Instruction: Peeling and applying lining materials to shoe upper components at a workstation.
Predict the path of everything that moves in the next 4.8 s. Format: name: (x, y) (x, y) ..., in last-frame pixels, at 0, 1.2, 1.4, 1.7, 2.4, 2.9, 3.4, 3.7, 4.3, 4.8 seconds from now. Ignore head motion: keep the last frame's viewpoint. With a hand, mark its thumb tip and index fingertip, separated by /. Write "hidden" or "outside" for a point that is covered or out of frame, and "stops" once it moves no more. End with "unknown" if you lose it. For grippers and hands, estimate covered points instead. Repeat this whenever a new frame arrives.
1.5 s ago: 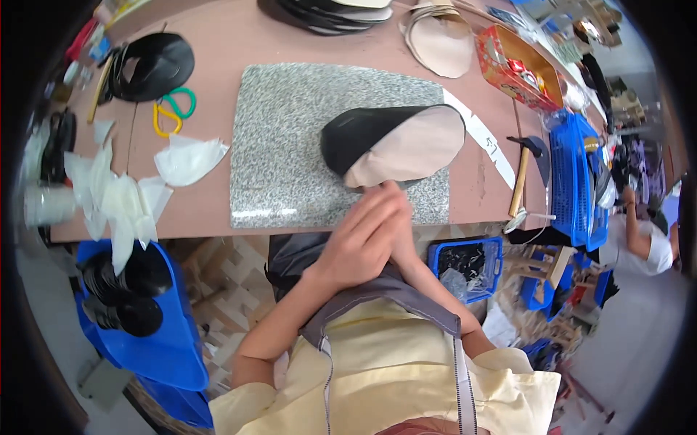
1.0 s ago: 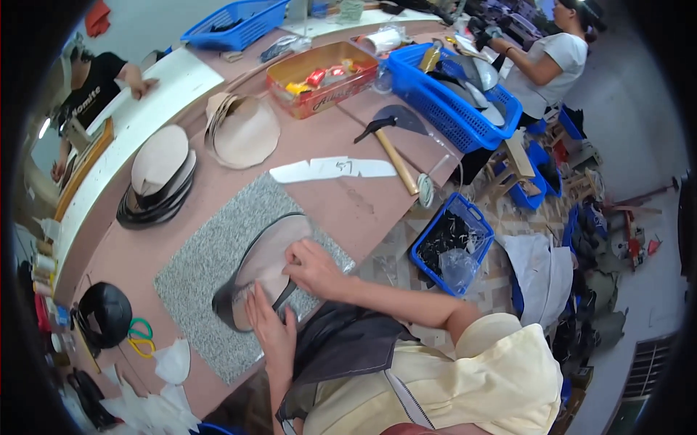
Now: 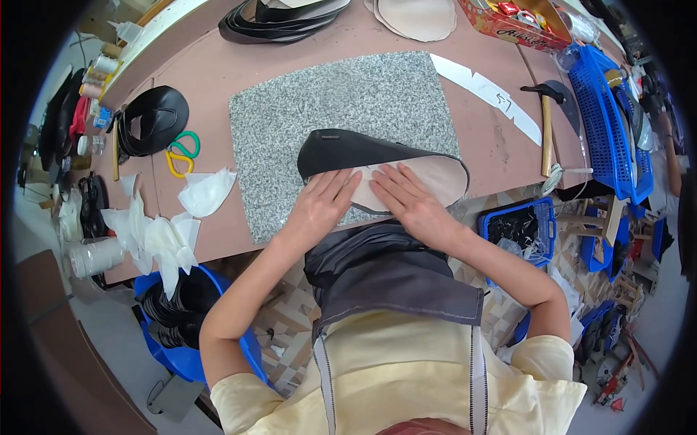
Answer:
black shoe upper with beige lining: (381, 170) (391, 159) (389, 157) (395, 149) (396, 150) (391, 153) (393, 139) (391, 140) (387, 148) (379, 147)
left hand: (344, 200)/(356, 175) (362, 198)/(378, 174) (348, 192)/(366, 171) (370, 197)/(381, 170) (359, 188)/(382, 163) (349, 189)/(371, 168) (378, 197)/(399, 156) (377, 190)/(385, 150) (373, 183)/(381, 141) (345, 185)/(369, 163)
right hand: (399, 209)/(380, 184) (418, 201)/(409, 185) (410, 202)/(403, 185) (406, 198)/(402, 183) (412, 208)/(394, 179) (413, 211)/(390, 181) (390, 199)/(378, 174) (407, 189)/(397, 175) (412, 151)/(406, 141) (404, 202)/(381, 176)

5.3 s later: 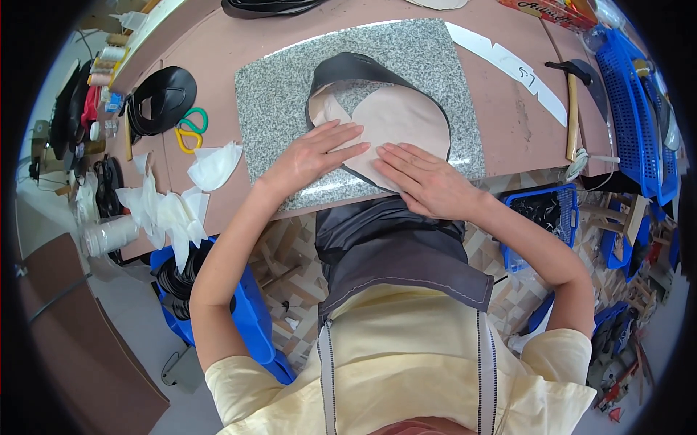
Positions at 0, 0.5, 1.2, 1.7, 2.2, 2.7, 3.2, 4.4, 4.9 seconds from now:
left hand: (339, 160)/(369, 142) (367, 175)/(382, 157) (369, 174)/(377, 152) (359, 177)/(377, 164) (355, 190)/(370, 173) (356, 190)/(356, 173) (325, 147)/(307, 118) (321, 108)/(299, 87) (317, 109)/(300, 87)
right hand: (408, 189)/(380, 162) (400, 196)/(391, 162) (408, 173)/(401, 164) (419, 198)/(394, 179) (402, 210)/(385, 178) (359, 169)/(358, 134) (360, 169)/(357, 144) (364, 163)/(354, 136) (361, 168)/(347, 141)

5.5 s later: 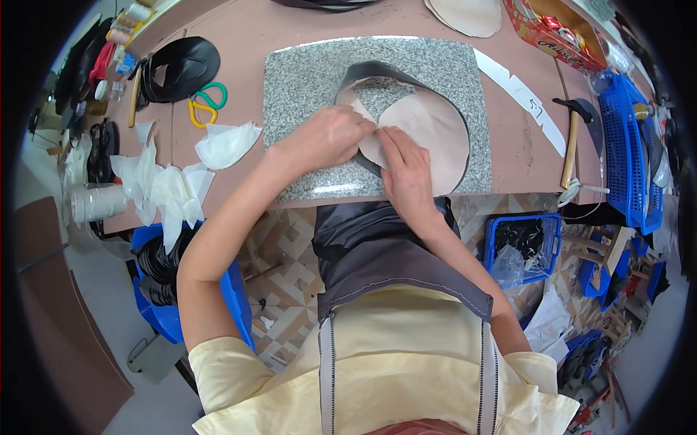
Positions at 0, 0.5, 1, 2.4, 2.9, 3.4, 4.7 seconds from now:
black shoe upper with beige lining: (406, 125) (388, 127) (387, 130) (411, 101) (406, 110) (412, 104) (408, 109)
left hand: (349, 140)/(373, 124) (339, 138)/(359, 126) (338, 140)/(359, 129) (372, 127)/(382, 110) (363, 138)/(375, 122) (374, 133)/(380, 112) (380, 138)/(380, 123)
right hand: (390, 164)/(382, 134) (381, 168)/(373, 137) (365, 191)/(368, 148) (402, 130)/(395, 118) (405, 147)/(396, 130) (404, 130)/(404, 123) (402, 135)/(397, 125)

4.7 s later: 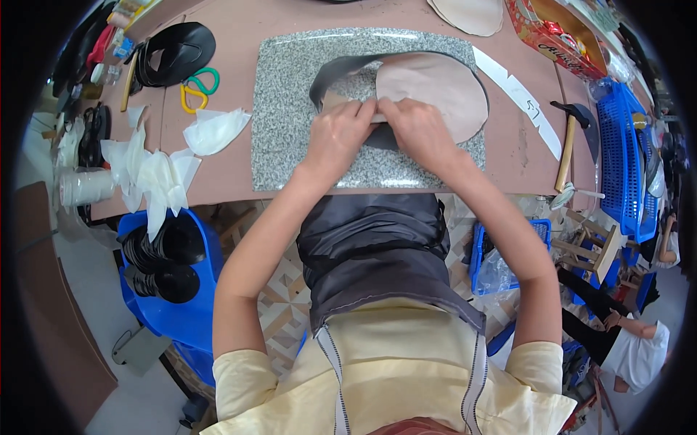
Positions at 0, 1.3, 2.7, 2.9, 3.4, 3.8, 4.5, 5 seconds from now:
black shoe upper with beige lining: (401, 96) (393, 119) (399, 103) (397, 103) (396, 107) (395, 111) (384, 114) (334, 120)
left hand: (371, 125)/(371, 108) (338, 148)/(365, 124) (328, 126)/(312, 72) (332, 107)/(317, 69) (311, 99)/(312, 71) (302, 99)/(307, 73) (303, 100)/(298, 81) (415, 144)/(420, 142)
right hand: (393, 122)/(388, 112) (405, 212)/(387, 154) (353, 123)/(352, 110) (356, 121)/(354, 102) (345, 152)/(344, 109) (323, 143)/(334, 97) (307, 173)/(316, 122) (394, 83)/(400, 74)

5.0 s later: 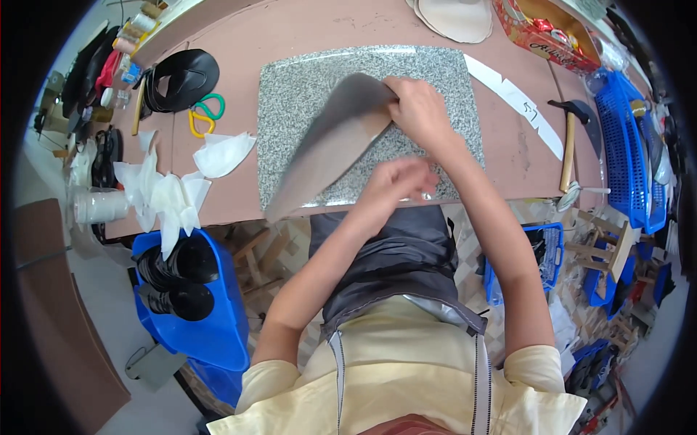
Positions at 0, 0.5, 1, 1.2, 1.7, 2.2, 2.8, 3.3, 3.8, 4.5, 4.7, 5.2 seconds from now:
black shoe upper with beige lining: (332, 141) (324, 136) (367, 141) (346, 129) (366, 125) (336, 80) (313, 82) (313, 91) outside outside stops
unlined black shoe upper: (182, 79) (182, 79) (182, 79) (182, 79) (182, 79) (182, 79) (182, 79) (182, 79) (182, 79) (172, 113) (263, 143) (269, 164)
unlined black shoe upper: hidden hidden hidden hidden hidden hidden hidden hidden hidden (205, 71) (251, 77) (279, 68)
left hand: (409, 160)/(415, 158) (369, 140)/(375, 125) (407, 154)/(391, 127) (415, 172)/(397, 130) (404, 147)/(386, 116) (336, 124)/(344, 126) (267, 126)/(298, 133) (267, 109)/(297, 114) (259, 14)/(244, 7) (155, 165)/(173, 172) (295, 198)/(305, 201) (208, 101)/(202, 93)
right hand: (387, 101)/(393, 92) (392, 109)/(387, 99) (395, 110)/(388, 99) (393, 100)/(392, 86) (399, 106)/(404, 93) (362, 143)/(375, 128) (318, 156)/(329, 143) (335, 78)/(328, 58) (350, 88)/(356, 89) (326, 88)/(347, 48) (326, 120)/(348, 67) (268, 166)/(263, 133)

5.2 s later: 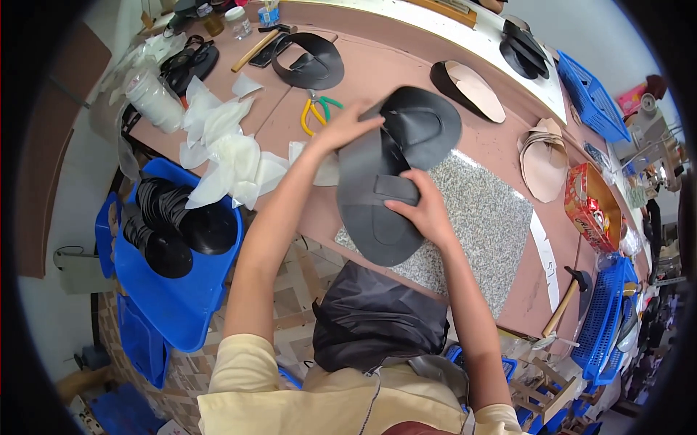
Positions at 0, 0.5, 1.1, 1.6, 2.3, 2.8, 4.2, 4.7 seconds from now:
unlined black shoe upper: (378, 201) (470, 222) (474, 211) stops
unlined black shoe upper: (414, 126) (363, 73) stops
stack of white half-moon sheets: (320, 166) (320, 166) (361, 167) (370, 195) (384, 196) (348, 160) stops
single translucent white half-moon sheet: hidden hidden hidden hidden hidden (401, 198) (487, 248) (474, 240)
left hand: (370, 113)/(360, 98) (308, 107)/(299, 77) (327, 180)/(324, 157) (373, 227)/(374, 207) (388, 210)/(388, 197) (387, 184)/(381, 184) (466, 238)/(466, 239) (455, 221)/(451, 219)
right hand: (391, 206)/(403, 177) (482, 229)/(495, 203) (346, 203)/(348, 178) (398, 224)/(396, 220) (403, 214)/(398, 206) (407, 207)/(405, 209) (508, 260)/(508, 262) (486, 250)/(492, 251)

